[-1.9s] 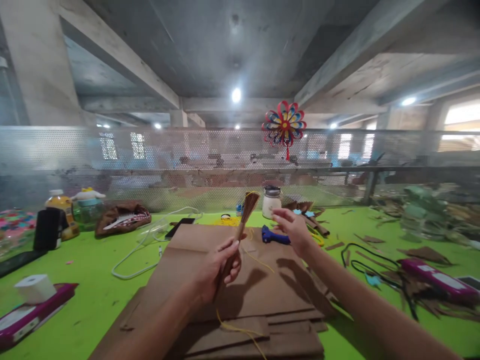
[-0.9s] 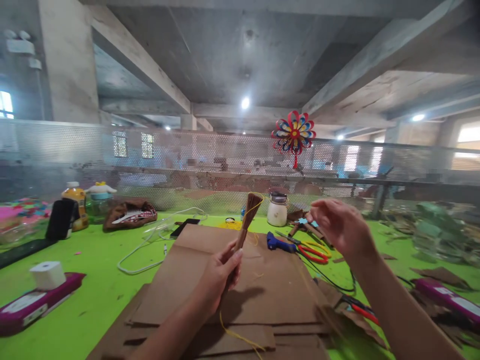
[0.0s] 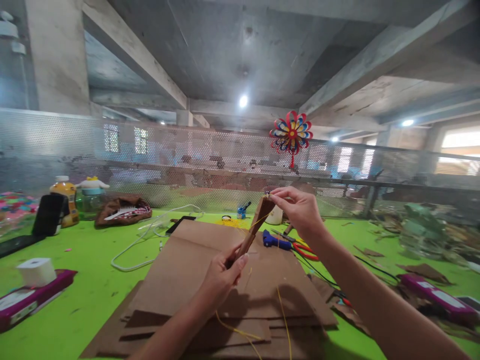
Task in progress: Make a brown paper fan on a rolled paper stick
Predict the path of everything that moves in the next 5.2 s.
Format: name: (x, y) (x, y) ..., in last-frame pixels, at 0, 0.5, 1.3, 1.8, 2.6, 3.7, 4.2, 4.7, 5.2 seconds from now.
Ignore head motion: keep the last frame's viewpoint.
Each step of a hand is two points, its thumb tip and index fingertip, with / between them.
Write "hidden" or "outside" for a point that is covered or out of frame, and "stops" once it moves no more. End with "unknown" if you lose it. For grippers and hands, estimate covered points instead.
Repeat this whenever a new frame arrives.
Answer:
brown paper fan with rolled stick and yellow string: (250, 238) (245, 242) (232, 238) (233, 243) (244, 236) (237, 235) (233, 239) (236, 240) (234, 235)
left hand: (249, 257)/(248, 244) (247, 259)/(253, 253) (231, 244)/(235, 250) (234, 247)/(239, 244) (243, 255)/(247, 247) (234, 244)/(237, 254) (229, 243)/(234, 254) (232, 245)/(236, 255) (234, 245)/(238, 251)
right hand: (273, 197)/(272, 200) (264, 199)/(266, 203) (228, 281)/(229, 293) (238, 268)/(239, 283) (260, 202)/(264, 209) (254, 246)/(262, 248) (240, 257)/(244, 258) (234, 260)/(238, 264) (275, 231)/(281, 217)

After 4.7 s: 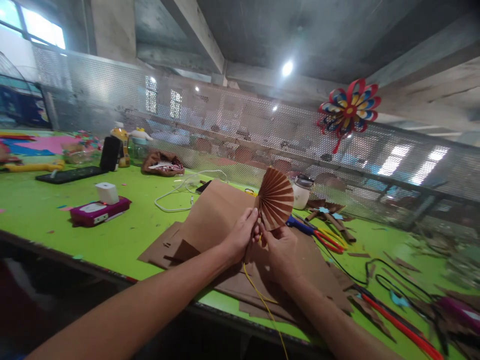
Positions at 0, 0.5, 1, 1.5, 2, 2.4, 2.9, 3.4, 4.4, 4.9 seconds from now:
brown paper fan with rolled stick and yellow string: (263, 207) (261, 202) (278, 211) (270, 209) (274, 201) (269, 200) (253, 192) (254, 195) (271, 182) (247, 189)
left hand: (259, 210)/(260, 220) (262, 211)/(262, 217) (274, 224)/(271, 228) (270, 221)/(262, 247) (273, 220)/(276, 227) (268, 215)/(273, 223) (254, 205)/(258, 213) (253, 204)/(259, 212) (240, 199)/(236, 205) (238, 200)/(233, 187)
right hand: (259, 224)/(261, 229) (304, 209)/(313, 198) (295, 195)/(296, 199) (271, 217)/(272, 232) (311, 204)/(308, 196) (291, 204)/(282, 209) (265, 222)/(259, 234) (248, 238)/(247, 253) (260, 228)/(259, 240) (255, 245)/(262, 258)

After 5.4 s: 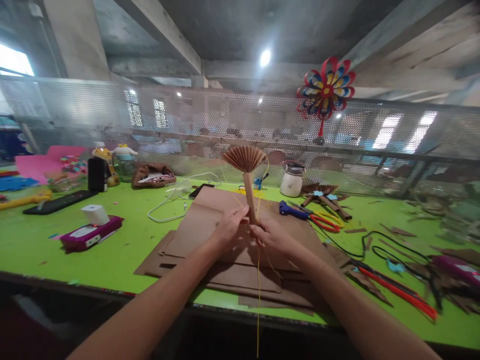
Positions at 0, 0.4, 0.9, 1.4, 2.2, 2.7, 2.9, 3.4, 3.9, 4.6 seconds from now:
brown paper fan with rolled stick and yellow string: (247, 180) (242, 181) (223, 184) (260, 187) (333, 146) (231, 221) (227, 231) (227, 224) stops
left hand: (251, 207)/(255, 215) (255, 211)/(258, 215) (240, 205)/(242, 204) (264, 227)/(266, 229) (280, 264)/(286, 260) (262, 257)/(276, 257) (257, 221)/(263, 214) (257, 241)/(253, 241) (254, 239)/(253, 242) (249, 233)/(246, 237)
right hand: (252, 228)/(251, 237) (248, 228)/(253, 240) (244, 224)/(252, 222) (247, 219)/(249, 220) (314, 172)/(311, 170) (260, 243)/(258, 243) (262, 248)/(258, 251) (264, 246)/(265, 255) (260, 247)/(262, 249) (309, 219)/(299, 215)

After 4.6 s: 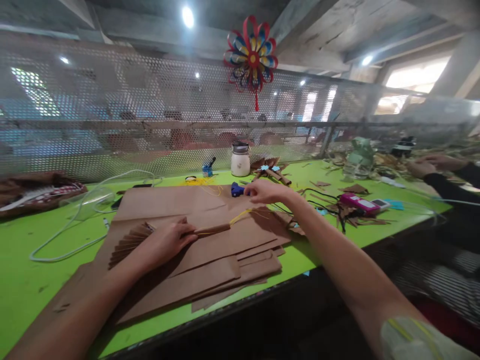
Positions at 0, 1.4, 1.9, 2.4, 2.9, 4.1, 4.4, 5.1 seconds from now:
brown paper fan with rolled stick and yellow string: (163, 237) (162, 237) (167, 242) (165, 243) (166, 244) (174, 228) (180, 228) (179, 230)
stack of brown paper sheets: (191, 245) (191, 245) (191, 245) (191, 245) (191, 245) (187, 235) (187, 233) (191, 240)
left hand: (197, 235)/(196, 239) (199, 235)/(199, 236) (201, 240)/(201, 240) (202, 245)/(201, 239) (199, 239)/(200, 239) (189, 231)/(194, 228) (189, 232)/(192, 228) (191, 236)/(195, 233)
right hand: (255, 200)/(247, 198) (206, 236)/(210, 236) (209, 239)/(212, 238) (210, 239)/(212, 237) (219, 224)/(219, 222) (234, 217)/(241, 222) (237, 220)/(243, 226) (235, 293)/(242, 289)

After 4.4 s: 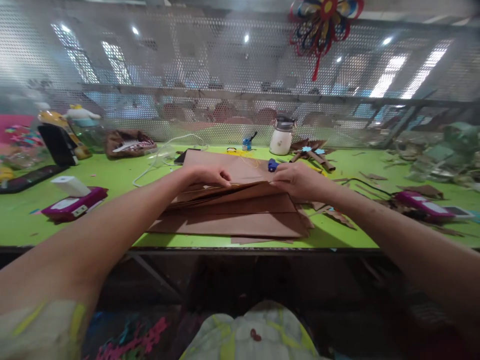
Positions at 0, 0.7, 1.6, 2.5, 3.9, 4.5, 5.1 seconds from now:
left hand: (228, 187)/(230, 186) (230, 190)/(232, 190) (230, 190)/(232, 188) (229, 189)/(230, 187) (231, 188)/(230, 187) (232, 191)/(231, 190) (237, 184)/(244, 182)
right hand: (273, 183)/(277, 190) (263, 236)/(268, 236) (279, 216)/(276, 218) (295, 216)/(292, 217) (283, 191)/(281, 193) (289, 214)/(283, 214) (286, 185)/(269, 177)

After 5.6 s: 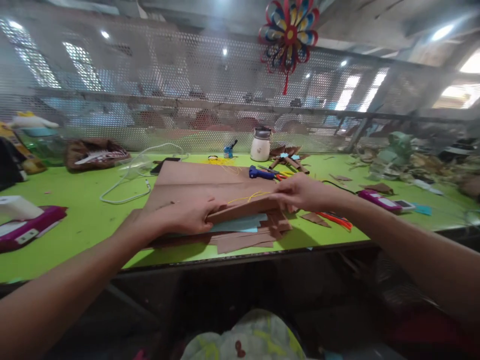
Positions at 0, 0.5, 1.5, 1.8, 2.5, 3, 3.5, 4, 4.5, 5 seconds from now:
brown paper fan with rolled stick and yellow string: (210, 211) (191, 216) (205, 209) (204, 209) (205, 205) (210, 200) (204, 209) stops
stack of brown paper sheets: (211, 197) (208, 210) (208, 210) (208, 210) (207, 209) (210, 206) (208, 210) stops
left hand: (211, 225)/(227, 207) (226, 239)/(232, 211) (122, 244)/(125, 235) (126, 255)/(143, 227) (145, 196)/(154, 195) (131, 250)/(141, 226) (142, 201)/(149, 203) (127, 224)/(141, 211) (126, 240)/(135, 213) (142, 211)/(145, 207)
right hand: (273, 199)/(273, 207) (232, 219)/(224, 209) (230, 212)/(232, 214) (230, 212)/(232, 213) (222, 230)/(214, 208) (228, 212)/(222, 212) (220, 229)/(216, 210) (219, 227)/(216, 211) (222, 222)/(221, 209) (221, 229)/(218, 210)

